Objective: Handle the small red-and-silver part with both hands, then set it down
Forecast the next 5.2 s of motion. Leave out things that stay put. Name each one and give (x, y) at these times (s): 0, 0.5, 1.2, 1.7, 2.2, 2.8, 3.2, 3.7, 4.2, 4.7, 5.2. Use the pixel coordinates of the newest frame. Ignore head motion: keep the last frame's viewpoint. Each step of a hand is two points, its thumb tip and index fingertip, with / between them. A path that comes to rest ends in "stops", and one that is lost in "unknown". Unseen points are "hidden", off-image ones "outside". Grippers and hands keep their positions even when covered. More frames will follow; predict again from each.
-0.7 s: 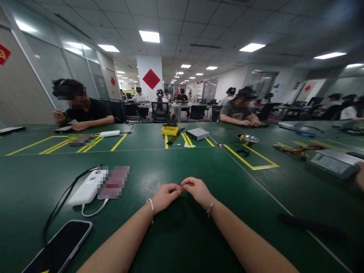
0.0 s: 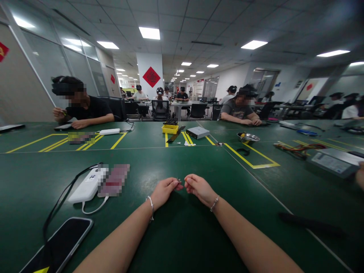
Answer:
small red-orange plastic part: (185, 183) (184, 181) (179, 179) (179, 180) (234, 172) (237, 173) stops
small silver metal piece: (179, 180) (178, 181) (175, 181) hidden hidden hidden (239, 174) hidden hidden hidden hidden
left hand: (178, 181)/(182, 185) (179, 185)/(178, 182) (177, 183)/(176, 183) (178, 185)/(177, 185) (176, 188)/(177, 183) (176, 188)/(177, 181) (178, 191)/(179, 179) (179, 191)/(180, 181) unknown
right hand: (186, 179)/(185, 180) (187, 180)/(186, 179) (182, 179)/(177, 177) (179, 183)/(177, 179) (235, 170)/(232, 169) (230, 167)/(229, 162) (181, 192)/(177, 180) (229, 174)/(224, 167) (239, 176)/(234, 171) (235, 171)/(232, 167) (178, 191)/(172, 186)

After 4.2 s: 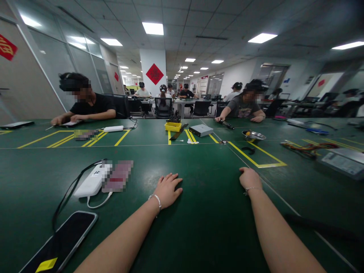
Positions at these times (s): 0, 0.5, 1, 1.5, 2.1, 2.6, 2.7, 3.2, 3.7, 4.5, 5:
small red-orange plastic part: (244, 174) (244, 174) (244, 174) hidden hidden (190, 178) (191, 179) (188, 182) (183, 180) (179, 178) (180, 179)
right hand: (244, 175)/(239, 170) (239, 170)/(236, 165) (181, 189)/(175, 184) (237, 171)/(238, 168) (205, 175)/(204, 171) (192, 179)/(191, 176) (192, 179)/(192, 177) (190, 184)/(190, 179) (184, 183)/(184, 178) (183, 190)/(179, 173) (181, 188)/(177, 176)

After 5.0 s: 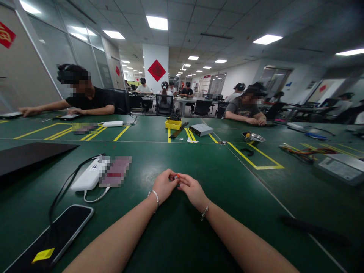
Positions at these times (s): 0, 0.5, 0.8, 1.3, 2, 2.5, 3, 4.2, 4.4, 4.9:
small red-orange plastic part: (179, 177) (206, 170) (218, 166) (227, 169) (243, 174) (243, 174) (243, 174) (243, 174) hidden hidden
small silver metal piece: (176, 177) (204, 170) (216, 166) (227, 169) (245, 173) hidden hidden (180, 180) stops
right hand: (179, 186)/(176, 174) (180, 180)/(180, 179) (218, 167)/(217, 166) (245, 172)/(243, 173) (184, 186)/(180, 176) (239, 173)/(234, 165) (238, 172)/(235, 170) (190, 180)/(187, 168) (221, 169)/(223, 162) (237, 175)/(233, 173)

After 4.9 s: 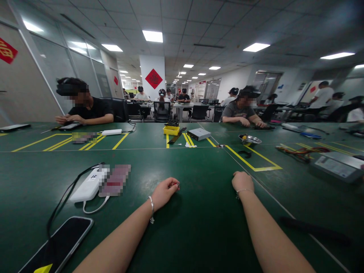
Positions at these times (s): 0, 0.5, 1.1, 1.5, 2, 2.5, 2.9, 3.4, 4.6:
small red-orange plastic part: hidden hidden (187, 186) (186, 184) (181, 183) (179, 182) (178, 182) (177, 183) hidden
right hand: (236, 178)/(232, 176) (199, 178)/(199, 176) (188, 183)/(186, 183) (188, 185)/(186, 181) (180, 184)/(180, 182) (181, 182)/(177, 179) (180, 184)/(176, 178) (179, 186)/(175, 180) (250, 175)/(249, 177)

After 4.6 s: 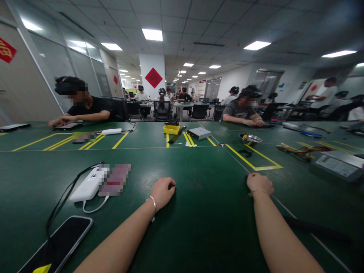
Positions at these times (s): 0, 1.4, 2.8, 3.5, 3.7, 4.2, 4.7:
small red-orange plastic part: hidden hidden (244, 177) (219, 176) (211, 176) (192, 175) (189, 178)
small silver metal piece: hidden hidden hidden (177, 184) (178, 184) (179, 184) (187, 180)
left hand: (173, 187)/(175, 186) (178, 190)/(180, 181) (179, 187)/(180, 187) (176, 184)/(179, 182) (174, 183)/(178, 182) (178, 183)/(180, 182) (188, 180)/(189, 177)
right hand: (250, 174)/(250, 176) (246, 178)/(241, 174) (180, 191)/(176, 184) (241, 177)/(240, 178) (229, 173)/(227, 173) (196, 177)/(194, 173) (191, 180)/(190, 176)

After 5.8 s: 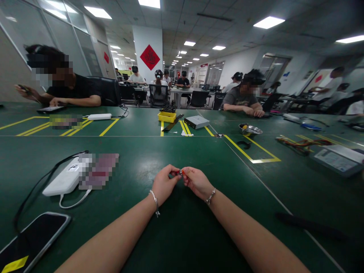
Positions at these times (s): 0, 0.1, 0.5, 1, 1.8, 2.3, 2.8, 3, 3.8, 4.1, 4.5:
small red-orange plastic part: (183, 173) (183, 172) hidden hidden (181, 175) hidden hidden hidden (242, 168) hidden hidden
small silver metal piece: (180, 173) (180, 173) (181, 175) (180, 175) (178, 175) hidden hidden hidden (242, 166) hidden hidden
right hand: (183, 168)/(183, 173) (183, 167)/(183, 175) (182, 167)/(184, 176) (182, 167)/(185, 176) (181, 175)/(179, 178) (180, 172)/(182, 173) (239, 164)/(238, 166) (242, 165)/(242, 167) (212, 167)/(207, 159) (242, 169)/(236, 164) (238, 164)/(236, 162)

